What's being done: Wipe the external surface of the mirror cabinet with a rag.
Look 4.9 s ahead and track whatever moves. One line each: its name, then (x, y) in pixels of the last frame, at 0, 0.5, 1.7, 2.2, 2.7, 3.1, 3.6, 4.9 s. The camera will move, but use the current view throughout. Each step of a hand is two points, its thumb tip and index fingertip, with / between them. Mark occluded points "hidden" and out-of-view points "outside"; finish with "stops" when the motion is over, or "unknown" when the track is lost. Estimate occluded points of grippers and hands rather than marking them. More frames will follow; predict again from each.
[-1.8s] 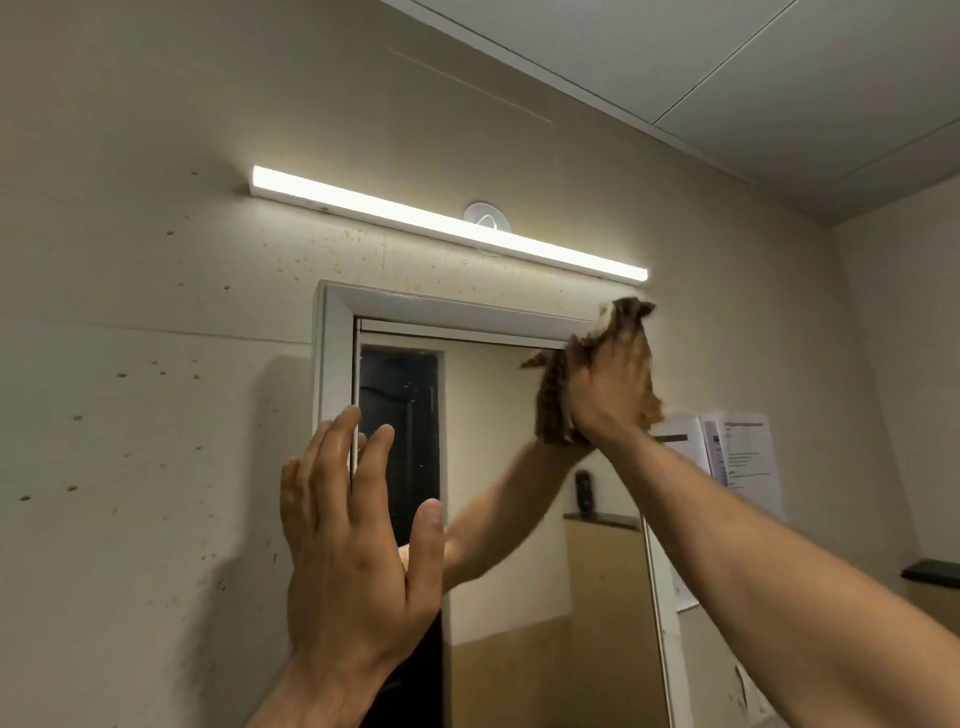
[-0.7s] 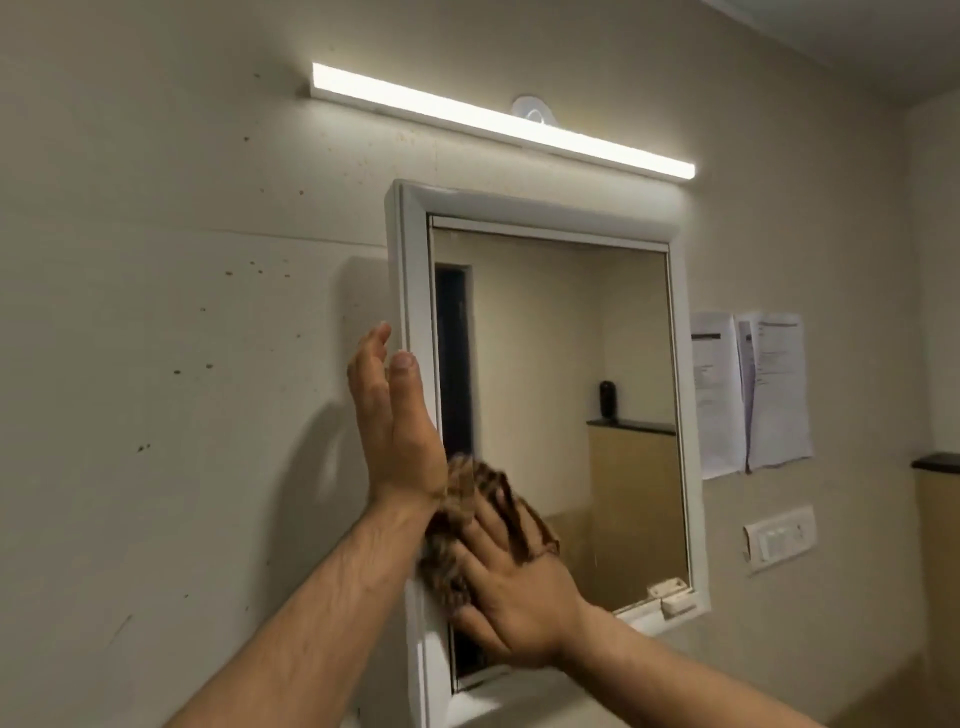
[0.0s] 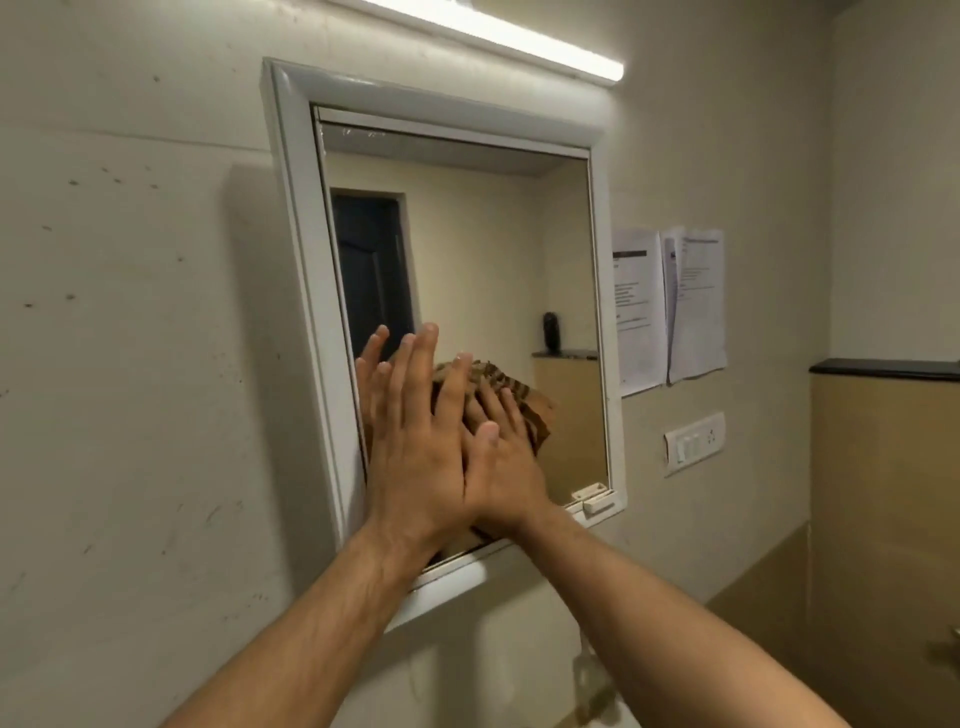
brown checkered rag: (487, 413) (561, 333) (571, 356) (427, 413) (425, 411) (393, 351) (499, 371) (598, 464)
left hand: (488, 416)/(461, 345) (542, 394)/(528, 325) (339, 299)/(269, 260) (305, 294)/(294, 281) (278, 297)/(281, 272) (275, 299)/(282, 277) (329, 296)/(283, 268) (331, 341)/(294, 311)
right hand: (431, 453)/(438, 386) (524, 351)/(535, 295) (534, 343)/(598, 330) (437, 448)/(406, 394) (431, 444)/(398, 396) (364, 397)/(353, 328) (453, 374)/(495, 339) (604, 427)/(596, 462)

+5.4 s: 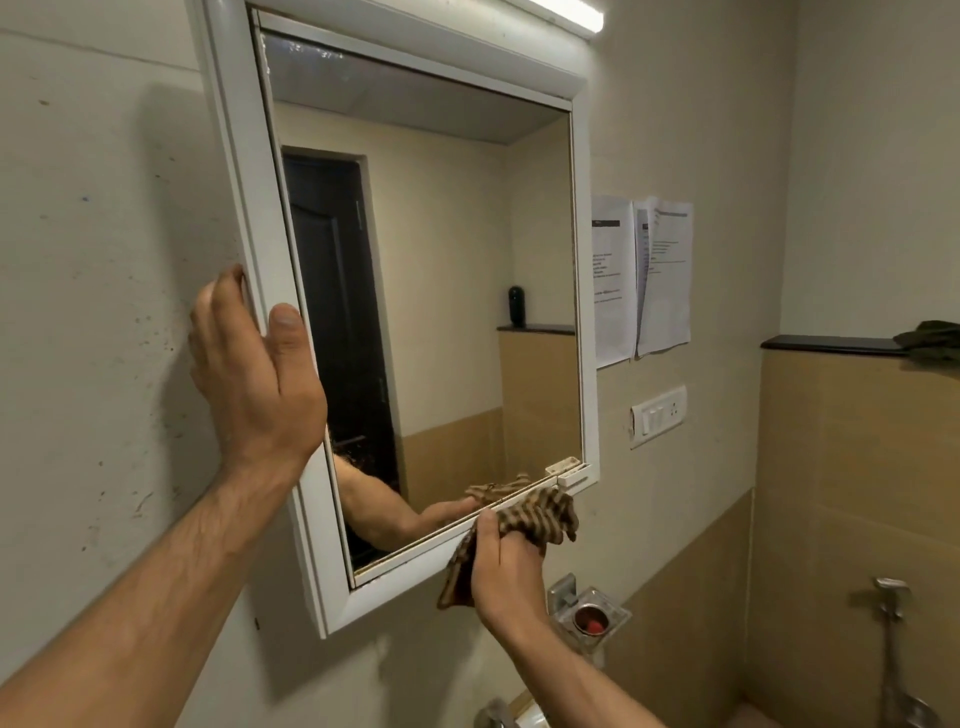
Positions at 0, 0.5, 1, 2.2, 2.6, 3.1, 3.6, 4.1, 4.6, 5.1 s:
brown checkered rag: (513, 533) (500, 501) (312, 652) (366, 605) (388, 607) (534, 501) (539, 499) (525, 512) (562, 476) (462, 454)
left hand: (278, 305)/(235, 273) (258, 307)/(229, 274) (260, 309)/(237, 290) (180, 347)/(201, 356) (225, 423)/(233, 442) (293, 468)/(242, 426) (331, 473)/(283, 449) (314, 482)/(289, 464) (316, 480)/(290, 464) (307, 486)/(292, 463)
right hand: (487, 505)/(469, 546) (445, 488)/(427, 505) (274, 709)/(286, 622) (370, 652)/(338, 627) (401, 640)/(360, 609) (506, 530)/(534, 487) (515, 530)/(533, 486) (502, 525)/(533, 487) (560, 450)/(581, 466) (450, 484)/(457, 430)

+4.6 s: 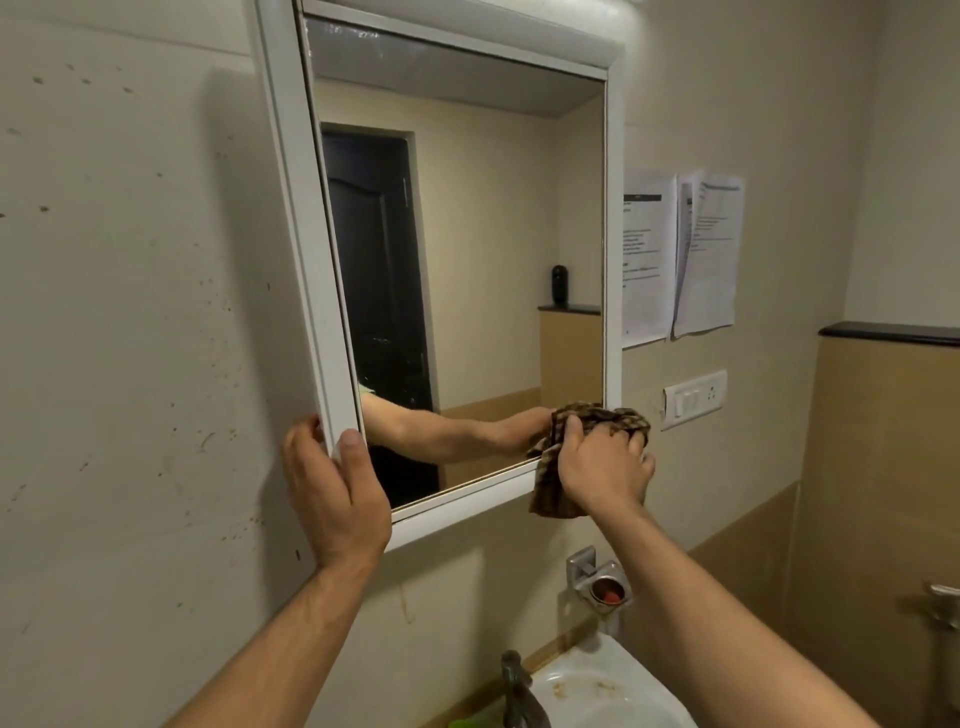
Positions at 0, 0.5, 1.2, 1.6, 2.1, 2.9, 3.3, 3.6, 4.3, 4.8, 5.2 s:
brown checkered rag: (582, 447) (481, 417) (462, 280) (518, 389) (401, 442) (481, 109) (586, 121) (471, 98) (423, 220) (444, 372) (448, 437)
left hand: (347, 428)/(326, 415) (338, 432)/(327, 414) (242, 367)/(238, 338) (380, 367)/(343, 285) (315, 298)/(257, 249) (419, 117)/(377, 28) (403, 140)/(371, 37) (389, 124)/(347, 19) (326, 119)/(274, 51) (392, 257)/(346, 183) (426, 379)/(404, 304)
right hand: (580, 421)/(602, 440) (468, 443)/(478, 395) (440, 266)/(490, 232) (504, 385)/(520, 350) (385, 474)/(359, 422) (438, 66)/(485, 34) (561, 84)/(599, 64) (416, 65)/(477, 24) (387, 265)/(358, 204) (395, 409)/(370, 350) (378, 476)/(367, 411)

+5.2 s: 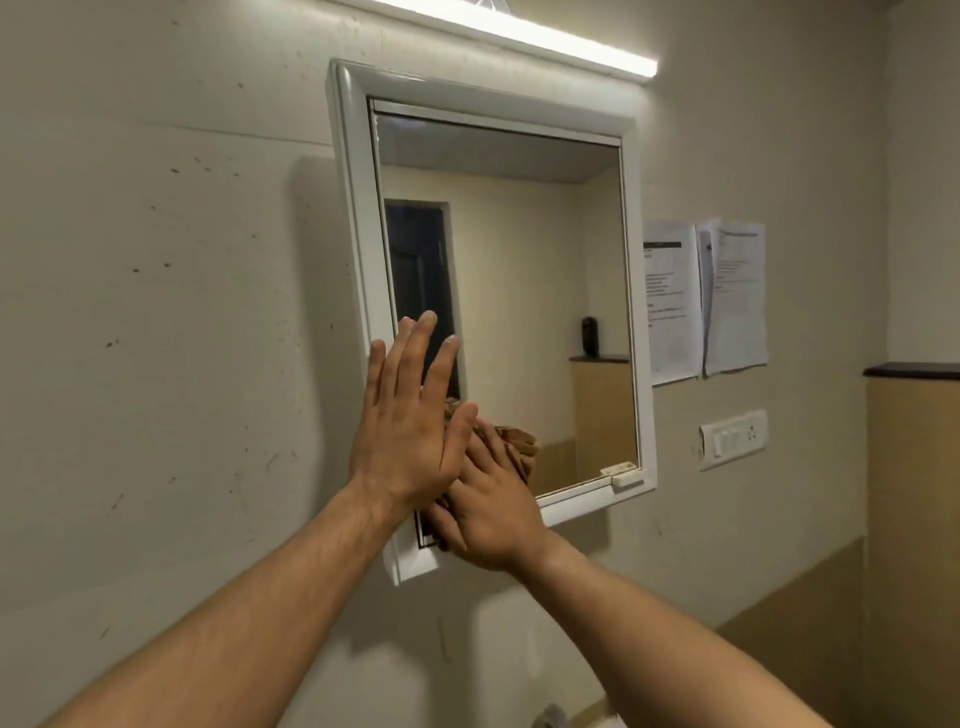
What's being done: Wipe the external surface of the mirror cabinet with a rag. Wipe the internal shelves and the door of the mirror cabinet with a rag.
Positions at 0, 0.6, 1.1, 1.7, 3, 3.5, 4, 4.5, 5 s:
brown checkered rag: (487, 458) (511, 384) (504, 197) (511, 405) (662, 494) (660, 462) (718, 486) (683, 594) (500, 337)
mirrored cabinet door: (513, 315) (513, 315) (513, 315) (513, 315) (518, 311) (591, 269) (669, 250) (607, 266) (506, 305)
left hand: (469, 399)/(449, 334) (478, 405)/(460, 339) (504, 260)/(483, 188) (503, 371)/(486, 310) (645, 508)/(646, 466) (674, 480)/(664, 475) (745, 572)/(767, 579) outside (551, 390)/(421, 321)
right hand: (423, 495)/(414, 432) (454, 382)/(493, 344) (477, 218)/(499, 192) (439, 435)/(441, 372) (656, 457)/(646, 449) (669, 462)/(651, 456) (729, 507)/(715, 498) (691, 592)/(660, 572) (515, 353)/(474, 314)

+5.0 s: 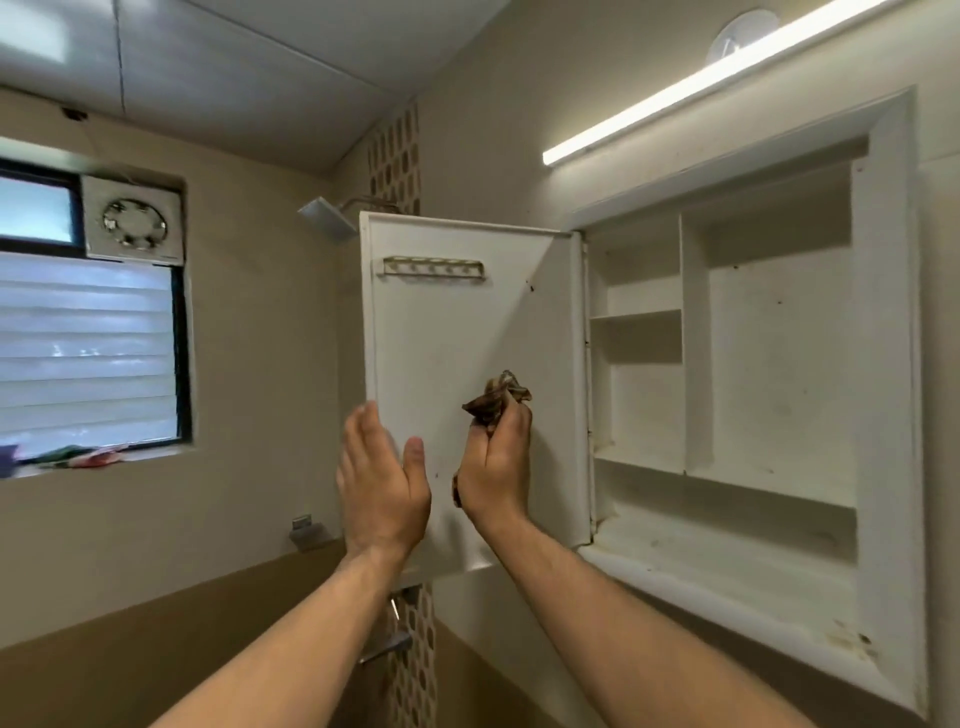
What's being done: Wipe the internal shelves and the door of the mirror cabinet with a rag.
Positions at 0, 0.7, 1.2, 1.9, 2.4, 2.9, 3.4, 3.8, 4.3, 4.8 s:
brown checkered rag: (495, 408) (625, 307) (879, 132) (905, 350) (899, 473) (885, 648) (922, 675) outside (900, 628) (801, 354)
left hand: (413, 436)/(371, 404) (622, 410)/(606, 347) (868, 267)/(859, 220) (823, 266)/(831, 242) (869, 364)/(868, 343) (870, 450)/(846, 426) (867, 548)/(850, 521) (827, 615)/(814, 579) (728, 583)/(724, 554) (741, 456)/(734, 412)
right hand: (481, 419)/(482, 394) (606, 349)/(619, 297) (876, 114)/(892, 68) (896, 283)/(886, 285) (914, 433)/(883, 415) (879, 612)/(875, 592) (945, 643)/(896, 611) outside (845, 637)/(904, 579) (766, 396)/(771, 331)

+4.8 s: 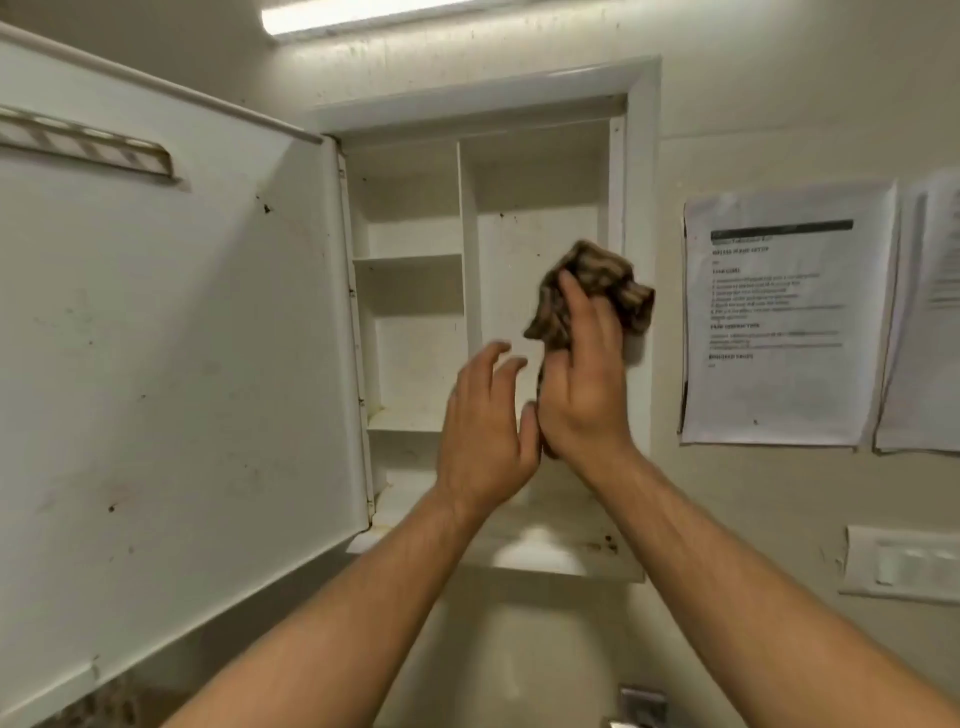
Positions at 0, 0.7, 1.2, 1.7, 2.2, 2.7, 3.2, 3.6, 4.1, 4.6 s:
brown checkered rag: (588, 300) (550, 209) (532, 219) (547, 204) (452, 196) (434, 235) (476, 255) (475, 425) (512, 413) (542, 355)
left hand: (529, 404)/(519, 362) (484, 284)/(466, 213) (466, 298)/(471, 216) (469, 296)/(465, 207) (443, 248)/(431, 206) (419, 278)/(404, 223) (433, 286)/(419, 246) (471, 306)/(457, 278) (452, 341)/(445, 321) (469, 317)/(458, 298)
right hand: (560, 343)/(562, 277) (492, 230)/(506, 196) (513, 243)/(505, 209) (501, 250)/(493, 198) (447, 189)/(452, 156) (441, 200)/(437, 223) (451, 264)/(452, 255) (478, 438)/(478, 440) (496, 450)/(485, 413) (540, 327)/(527, 314)

